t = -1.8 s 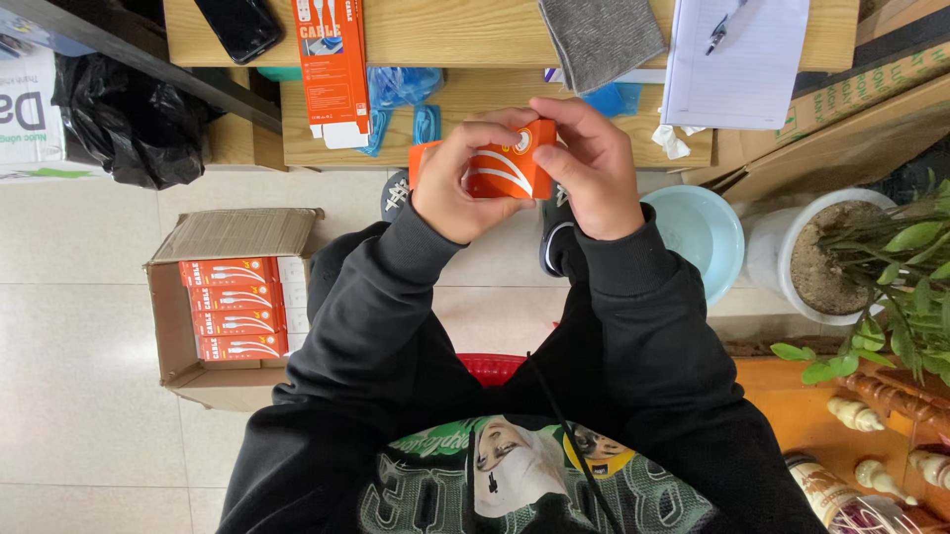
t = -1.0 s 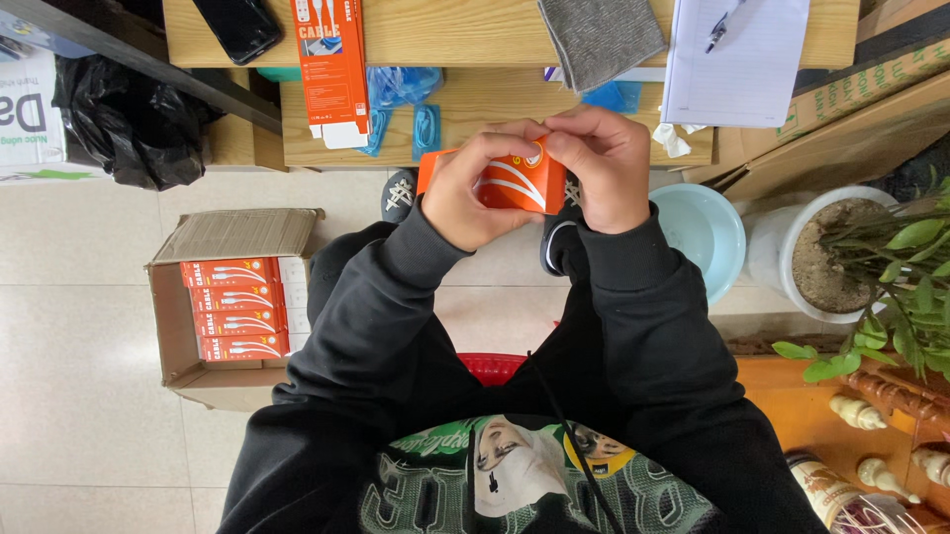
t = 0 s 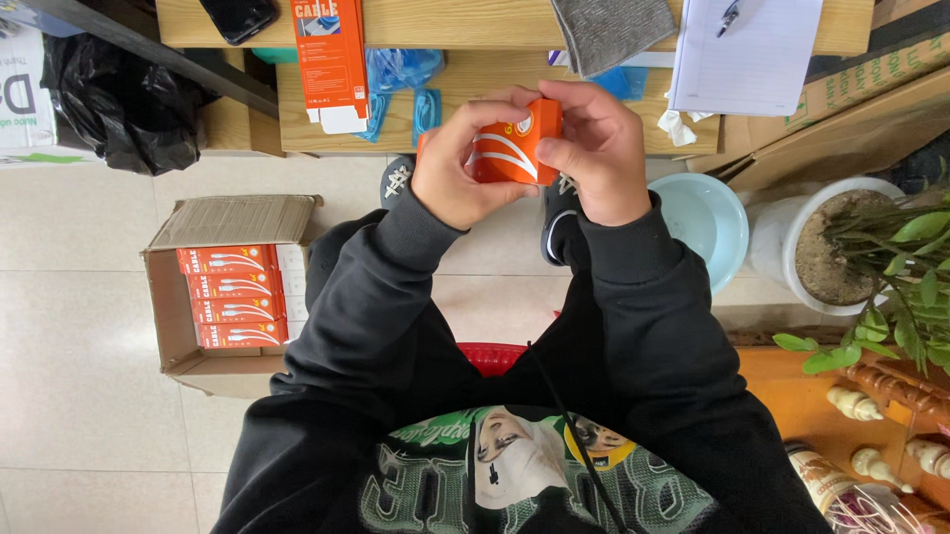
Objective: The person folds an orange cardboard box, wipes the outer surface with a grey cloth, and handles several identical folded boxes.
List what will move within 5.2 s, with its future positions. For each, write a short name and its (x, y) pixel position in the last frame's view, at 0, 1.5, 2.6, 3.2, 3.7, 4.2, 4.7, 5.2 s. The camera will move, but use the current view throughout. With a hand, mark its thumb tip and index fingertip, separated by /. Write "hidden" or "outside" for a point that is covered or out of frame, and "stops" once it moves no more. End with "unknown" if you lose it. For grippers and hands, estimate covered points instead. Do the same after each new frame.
orange cardboard cable box: (497, 148) (513, 210) (516, 139) (512, 134) (506, 129) (505, 131) (505, 127) (505, 122)
left hand: (545, 195)/(523, 124) (517, 163)/(545, 120) (555, 178)/(502, 84) (531, 147)/(509, 97) (528, 151)/(493, 78) (533, 148)/(503, 92) stops
right hand: (537, 151)/(543, 97) (562, 128)/(564, 122) (544, 119)/(558, 127) (535, 137)/(536, 124) (530, 140)/(539, 122) (530, 137)/(535, 122) (529, 136)/(537, 113) (532, 131)/(536, 122)

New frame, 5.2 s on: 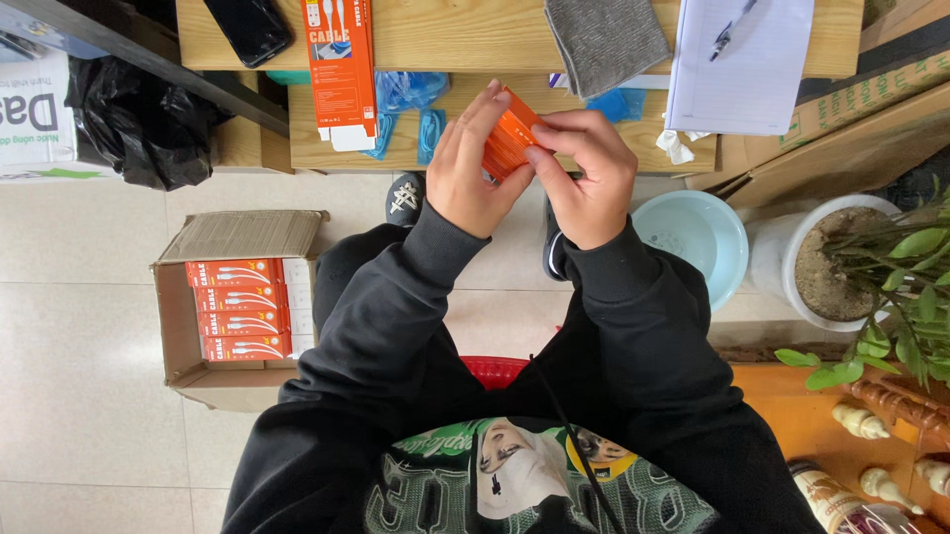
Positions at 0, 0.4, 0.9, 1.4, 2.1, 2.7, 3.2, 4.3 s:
orange cardboard cable box: (508, 139) (510, 140) (504, 140) (499, 140) (518, 168) (494, 166) (473, 148) (517, 97)
left hand: (532, 158)/(505, 106) (543, 171)/(522, 122) (536, 174)/(526, 126) (538, 169)/(544, 139) (545, 206)/(542, 162) (281, 34)/outside (287, 67)/(185, 35) (538, 126)/(539, 77)
right hand: (533, 149)/(537, 140) (547, 154)/(541, 122) (543, 167)/(537, 126) (544, 163)/(545, 137) (549, 142)/(559, 149) (524, 148)/(536, 98) (500, 124)/(507, 79) (558, 93)/(557, 49)

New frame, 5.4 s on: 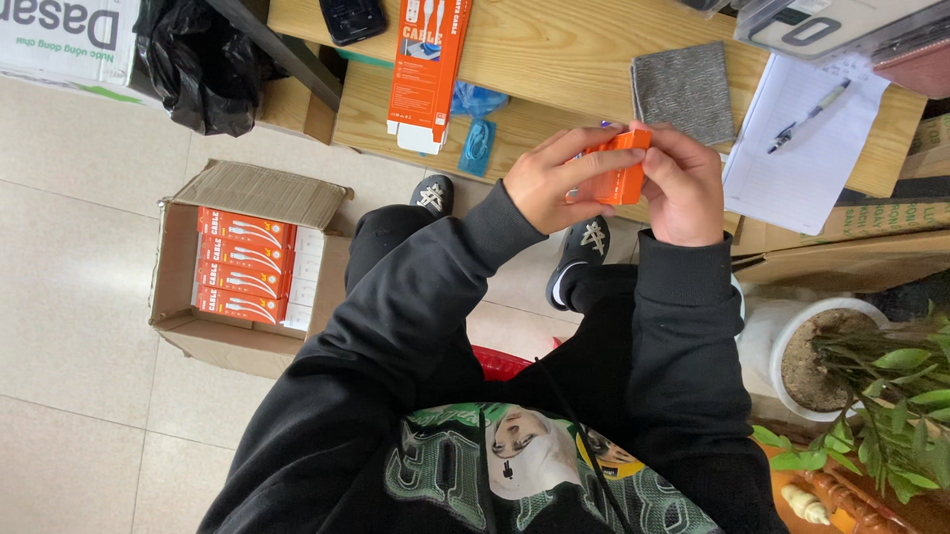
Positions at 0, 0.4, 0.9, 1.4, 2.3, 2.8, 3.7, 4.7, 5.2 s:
orange cardboard cable box: (609, 169) (604, 155) (597, 152) (598, 152) (592, 160) (588, 142) (588, 149) (595, 174) (585, 159)
left hand: (619, 219)/(635, 168) (619, 203)/(631, 149) (607, 193)/(614, 151) (616, 203)/(617, 160) (612, 202)/(629, 186) (611, 182)/(604, 128) (612, 186)/(620, 160) (624, 220)/(628, 181) (617, 195)/(616, 161)
right hand: (649, 157)/(639, 131) (636, 164)/(625, 126) (629, 184)/(634, 119) (616, 199)/(633, 126) (661, 149)/(644, 148) (627, 161)/(614, 118) (623, 180)/(620, 152) (647, 152)/(650, 189) (631, 163)/(622, 161)

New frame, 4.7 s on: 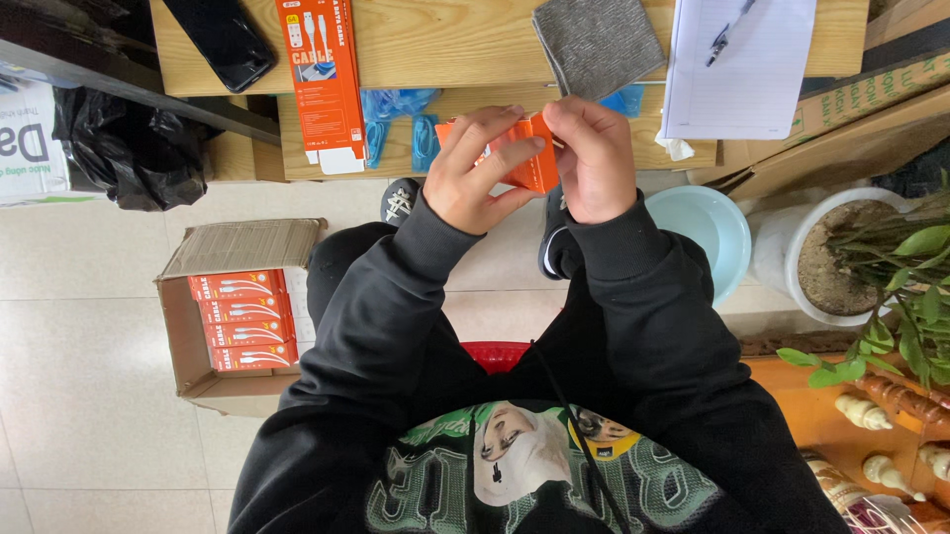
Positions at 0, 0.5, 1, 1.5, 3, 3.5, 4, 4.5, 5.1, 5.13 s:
orange cardboard cable box: (505, 151) (489, 139) (480, 129) (482, 130) (476, 128) (482, 209) (492, 209) (498, 214) (493, 209) (491, 209)
left hand: (548, 190)/(538, 150) (535, 166)/(519, 133) (522, 157)/(500, 117) (520, 163)/(496, 116) (509, 147)/(474, 89) (488, 131)/(485, 112) (495, 136)/(488, 131) (502, 133)/(493, 124) (492, 133)/(475, 121) (491, 131)/(472, 124)
right hand: (551, 113)/(566, 150) (538, 129)/(528, 130) (525, 149)/(504, 113) (526, 155)/(498, 111) (502, 153)/(497, 115) (515, 138)/(513, 119) (517, 137)/(516, 128) (514, 137)/(514, 127) (516, 130)/(525, 120) (517, 130)/(523, 120)

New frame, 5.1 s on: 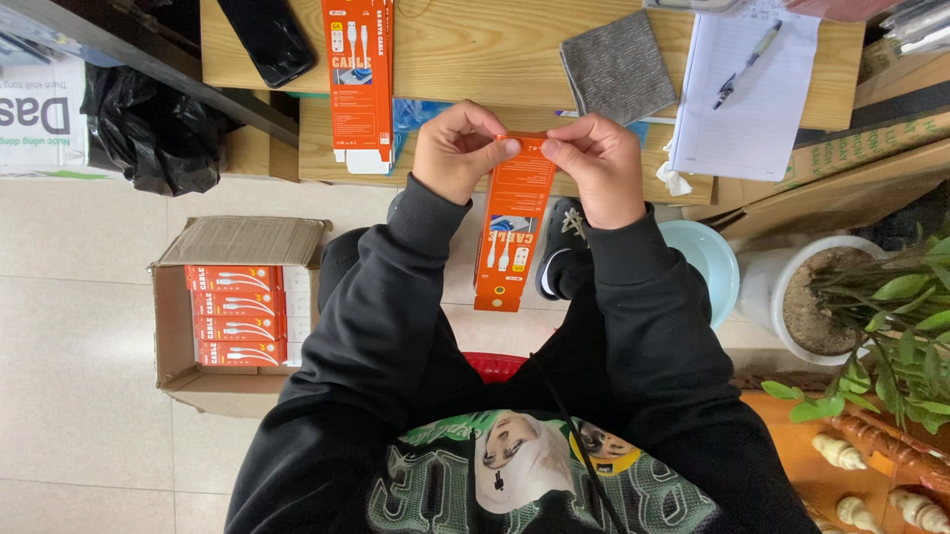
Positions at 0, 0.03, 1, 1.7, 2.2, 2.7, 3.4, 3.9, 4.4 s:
orange cardboard cable box: (514, 221) (512, 220) (480, 86) (589, 71) (543, 125) (535, 147) (534, 161) (534, 150) (508, 122)
left hand: (521, 149)/(505, 137) (520, 147)/(503, 139) (368, 81)/(373, 102) (517, 144)/(494, 118) (515, 143)/(499, 89) (508, 148)/(501, 100) (514, 157)/(516, 117) (512, 159)/(527, 141) (487, 145)/(513, 137)
right hand: (543, 149)/(552, 141) (544, 150)/(549, 140) (589, 145)/(560, 96) (594, 119)/(605, 102) (567, 138)/(600, 80) (559, 155)/(582, 105) (570, 146)/(572, 126) (594, 139)/(572, 155) (569, 176)/(555, 161)

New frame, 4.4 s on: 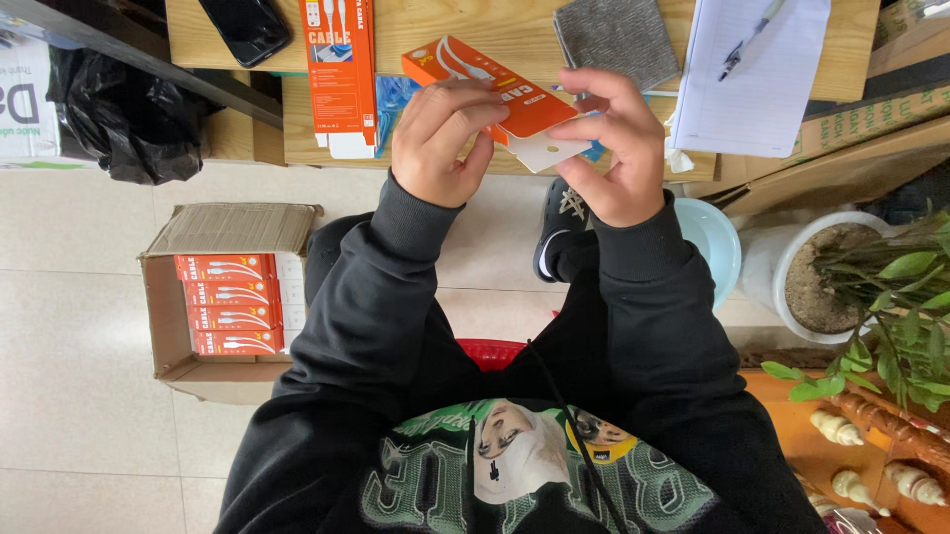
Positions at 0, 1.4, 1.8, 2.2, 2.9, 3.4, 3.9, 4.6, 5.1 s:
orange cardboard cable box: (497, 101) (524, 141) (513, 166) (508, 186) (506, 190) (499, 201) (498, 213) (499, 215) (488, 216)
left hand: (476, 126)/(504, 117) (541, 200)/(523, 117) (536, 213)/(535, 134) (539, 207)/(545, 145) (534, 192)/(547, 136) (529, 209)/(545, 127) (529, 215)/(546, 144) (532, 212)/(543, 138) (525, 217)/(542, 138)
right hand: (564, 159)/(550, 143) (573, 151)/(595, 102) (541, 176)/(577, 107) (547, 185)/(578, 112) (544, 170)/(575, 119) (532, 173)/(552, 113) (529, 181)/(547, 124) (536, 178)/(546, 120) (540, 169)/(544, 149)

